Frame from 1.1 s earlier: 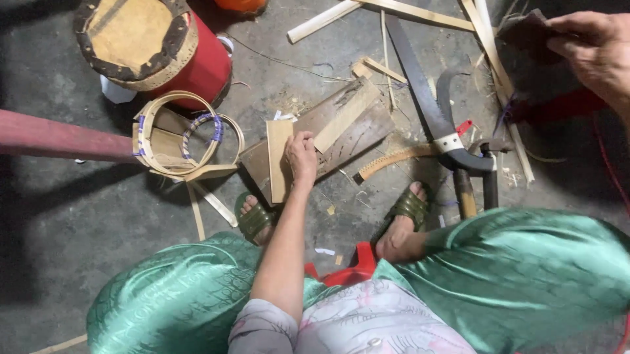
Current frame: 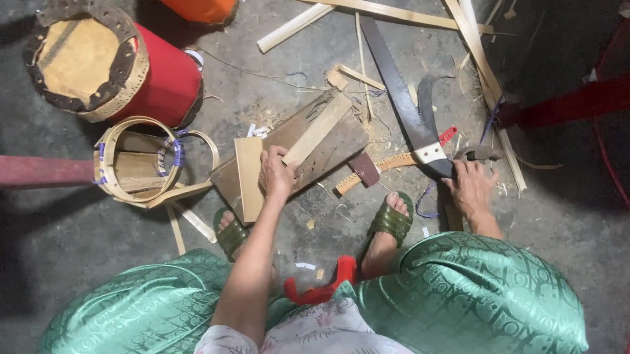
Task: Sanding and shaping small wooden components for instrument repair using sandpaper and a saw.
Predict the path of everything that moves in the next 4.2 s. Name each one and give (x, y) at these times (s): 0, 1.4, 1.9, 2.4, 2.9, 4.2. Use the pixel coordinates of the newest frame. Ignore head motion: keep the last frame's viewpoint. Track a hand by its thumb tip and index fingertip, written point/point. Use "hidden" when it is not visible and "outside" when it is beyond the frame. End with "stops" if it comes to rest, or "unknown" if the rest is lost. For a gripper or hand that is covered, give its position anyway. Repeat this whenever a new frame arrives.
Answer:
curved billhook knife: (429, 123) (433, 150) (467, 196) (555, 317) (341, 155) (260, 185)
short wide wooden slat: (250, 179) (250, 179) (251, 175) (253, 175) (235, 168) (237, 172)
hand saw with black handle: (409, 112) (389, 129) stops
left hand: (297, 166)/(286, 155) (289, 175)/(281, 163) (259, 172)/(235, 160) (257, 164)/(236, 151) (239, 176)/(235, 168) (230, 177)/(235, 175)
right hand: (448, 179)/(453, 161) (482, 279)/(492, 262) (522, 258)/(539, 236) (552, 309)/(576, 245) (371, 244)/(373, 243) (300, 222)/(295, 221)

